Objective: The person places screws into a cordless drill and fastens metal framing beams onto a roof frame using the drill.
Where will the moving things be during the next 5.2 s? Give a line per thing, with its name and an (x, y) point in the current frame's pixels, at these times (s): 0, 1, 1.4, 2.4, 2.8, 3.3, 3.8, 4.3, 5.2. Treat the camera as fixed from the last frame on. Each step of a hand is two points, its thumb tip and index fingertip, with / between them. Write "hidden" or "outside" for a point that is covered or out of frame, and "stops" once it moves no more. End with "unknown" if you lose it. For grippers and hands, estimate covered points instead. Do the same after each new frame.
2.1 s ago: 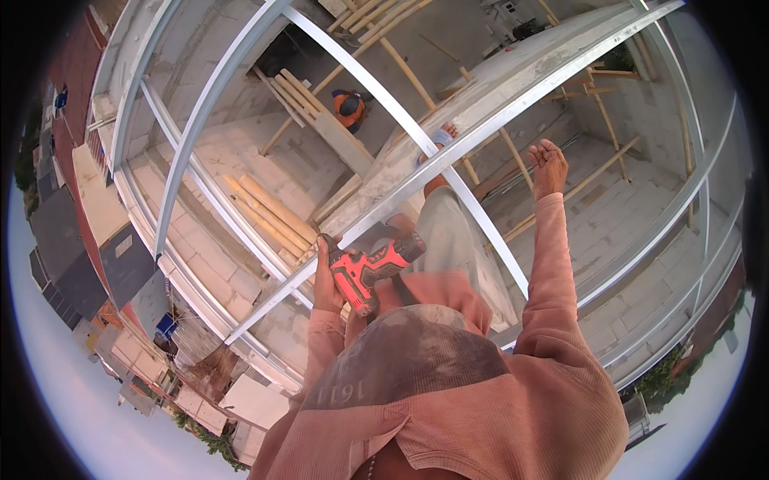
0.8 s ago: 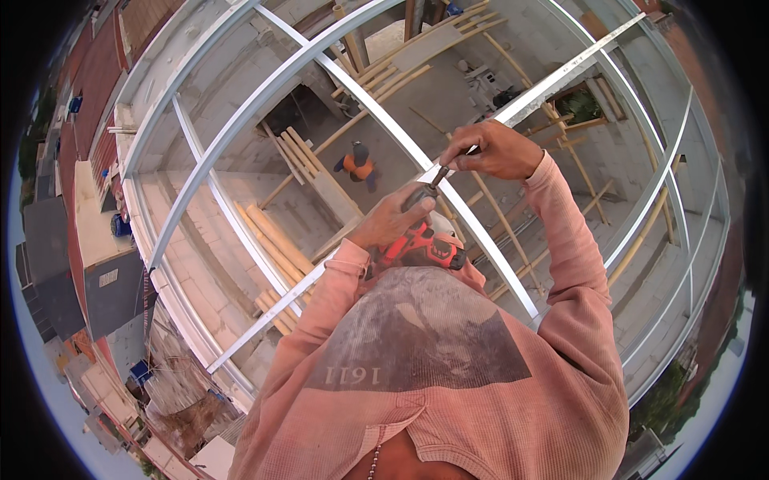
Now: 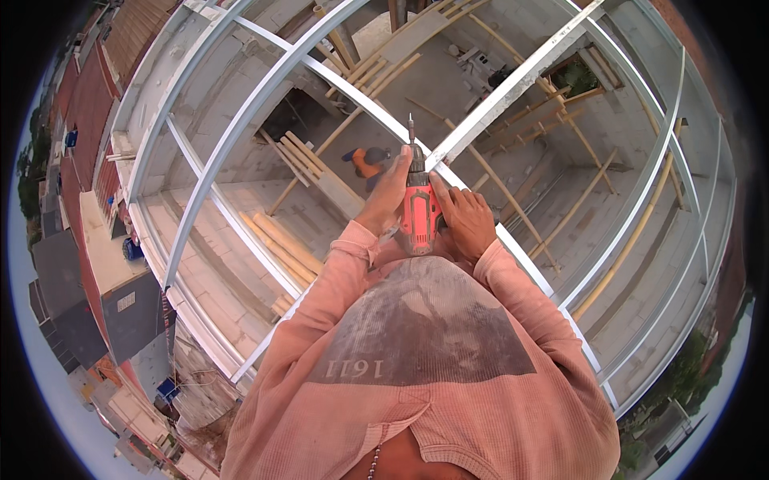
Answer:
red and black cordless drill: (418, 209) (439, 227) (497, 195) (452, 117) (474, 103) (480, 103) (481, 106) (479, 104) (488, 101)
left hand: (400, 148)/(423, 161) (430, 151)/(439, 155) (395, 174)/(415, 187) (415, 182)/(423, 187) (372, 133)/(367, 148) (389, 115)/(381, 126) (389, 116)/(379, 127) (388, 118)/(379, 126) (402, 116)/(384, 128)
right hand: (440, 222)/(437, 177) (439, 246)/(454, 205) (486, 218)/(488, 204) (465, 128)/(451, 127) (473, 116)/(468, 109) (475, 116)/(470, 110) (475, 117)/(472, 111) (473, 116)/(470, 112) (483, 111)/(481, 109)

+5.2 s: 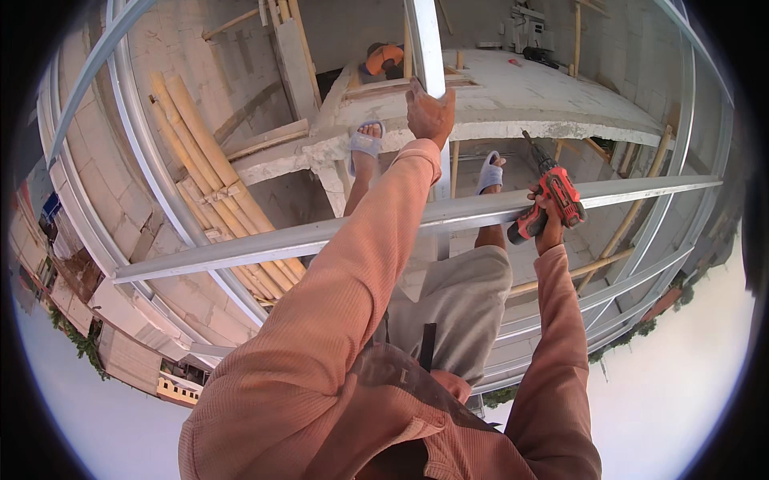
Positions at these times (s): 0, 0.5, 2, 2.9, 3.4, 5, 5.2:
red and black cordless drill: (556, 194) (556, 182) (552, 192) (497, 217) (500, 205) (496, 209) (490, 214)
small metal screw: hidden hidden (476, 162) (462, 193) (466, 186) (466, 188) hidden
left hand: (451, 93)/(411, 79) (450, 88)/(409, 75) (408, 212)/(399, 203) (416, 211)/(407, 200) (420, 205)/(413, 193) (448, 193)/(440, 183) (446, 195)/(441, 187)
right hand: (541, 199)/(540, 184) (542, 192)/(539, 175) (545, 220)/(539, 201) (511, 237)/(487, 206) (513, 208)/(477, 184) (513, 227)/(479, 200) (506, 225)/(469, 199)

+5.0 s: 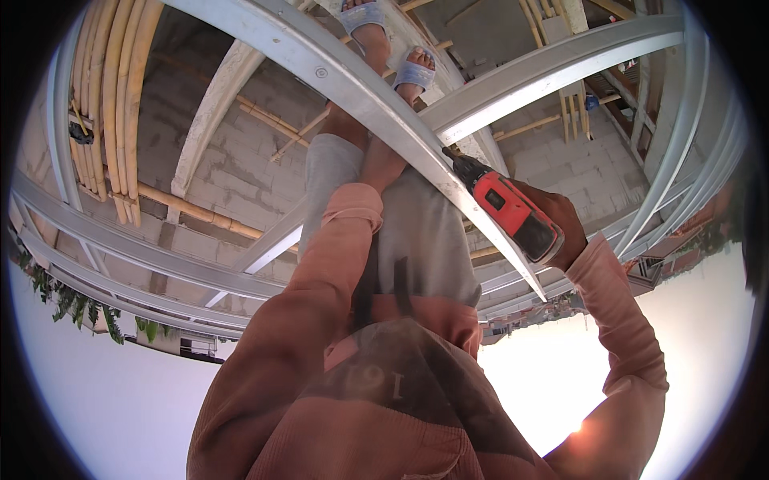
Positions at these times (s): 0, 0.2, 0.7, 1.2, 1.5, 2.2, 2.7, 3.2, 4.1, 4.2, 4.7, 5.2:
red and black cordless drill: (507, 208) (507, 209) (500, 216) (502, 218) (501, 217) (496, 194) (530, 233) (519, 202) (466, 237) (450, 228) (292, 152) (357, 175)
small metal screw: (443, 149) hidden hidden hidden hidden hidden (462, 130) hidden hidden hidden hidden hidden
left hand: (416, 135)/(414, 118) (411, 135)/(409, 122) (414, 132)/(410, 122) (411, 132)/(409, 119) (413, 133)/(408, 120) (415, 136)/(412, 125) (402, 138)/(397, 132) (498, 117)/(496, 63) (490, 171)/(484, 177) (483, 168)/(488, 178) (229, 47)/(309, 26) (325, 94)/(381, 75)
right hand: (505, 236)/(499, 184) (511, 232)/(502, 177) (506, 238)/(501, 187) (506, 239)/(503, 185) (505, 239)/(499, 185) (509, 231)/(507, 193) (518, 247)/(525, 216) (501, 212)/(519, 183) (467, 255)/(499, 206) (464, 271)/(491, 218) (445, 281)/(440, 273) (447, 291)/(443, 285)

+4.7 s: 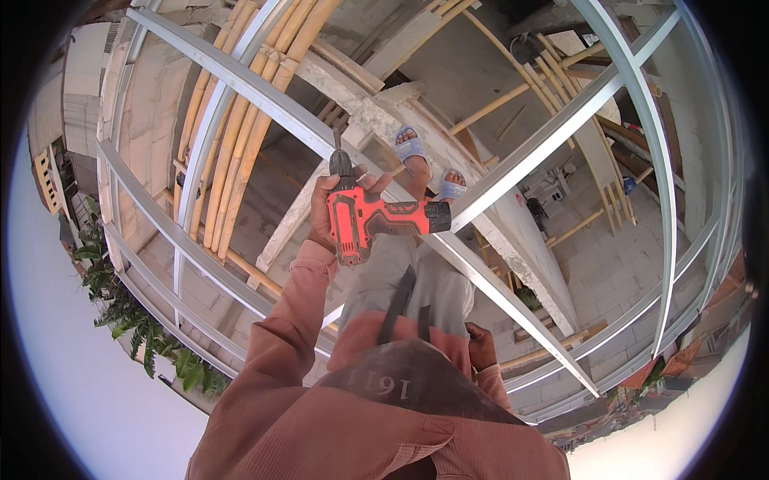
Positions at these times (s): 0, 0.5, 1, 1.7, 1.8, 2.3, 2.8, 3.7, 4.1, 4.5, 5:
red and black cordless drill: (358, 218) (386, 235) (352, 197) (356, 199) (353, 197) (351, 189) (354, 189) (361, 204) (427, 260) (421, 270) (423, 293)
small metal screw: hidden hidden hidden hidden hidden hidden hidden hidden (515, 234) (485, 224) (489, 231)
left hand: (338, 176)/(365, 171) (372, 198)/(398, 191) (345, 160)/(365, 155) (348, 161)/(369, 159) (347, 158)/(368, 157) (343, 153)/(367, 155) (346, 151)/(367, 155) (352, 167)/(374, 160) (447, 257)/(451, 247) (448, 271)/(454, 255) (445, 295)/(460, 280)
right hand: (460, 337)/(457, 331) (456, 337)/(453, 332) (431, 322)/(424, 315) (410, 310)/(403, 302) (409, 304)/(403, 295) (447, 283)/(450, 273) (458, 286)/(465, 275) (499, 348)/(499, 339) (519, 242)/(511, 231) (496, 228)/(487, 218) (495, 243)/(477, 228)

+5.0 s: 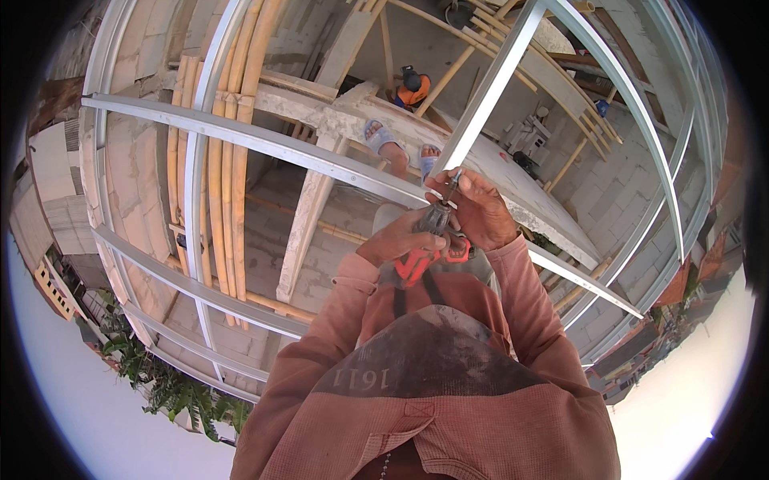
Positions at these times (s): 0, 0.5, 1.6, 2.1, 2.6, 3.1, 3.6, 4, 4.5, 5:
red and black cordless drill: (423, 250) (441, 233) (493, 255) (488, 245) (477, 222) (471, 220) stops
small metal screw: (458, 173) (420, 147) (456, 205) (450, 202) (436, 198) (434, 197) (435, 198) hidden hidden hidden
left hand: (442, 244)/(452, 228) (442, 191)/(457, 184) (404, 206)/(408, 217) (417, 194)/(417, 189) (421, 193)/(420, 190) (424, 193)/(423, 189) (427, 196)/(425, 192) stops
right hand: (466, 180)/(447, 174) (459, 246)/(457, 210) (489, 272)/(495, 238) (488, 260)/(490, 226) (484, 234)/(474, 204) (478, 230)/(469, 200) (482, 226)/(465, 199) (483, 225)/(467, 201) stops

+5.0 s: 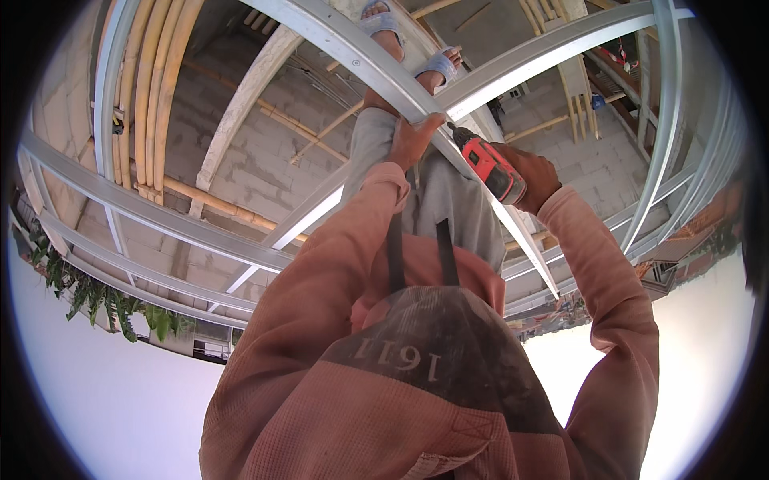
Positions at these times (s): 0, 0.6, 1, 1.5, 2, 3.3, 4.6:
red and black cordless drill: (488, 166) (486, 165) (486, 165) (495, 173) (488, 172) (484, 169) (526, 172)
right hand: (494, 179)/(491, 150) (492, 181)/(491, 151) (493, 183)/(493, 153) (502, 190)/(498, 155) (495, 190)/(494, 156) (494, 182)/(491, 150) (511, 195)/(512, 173)

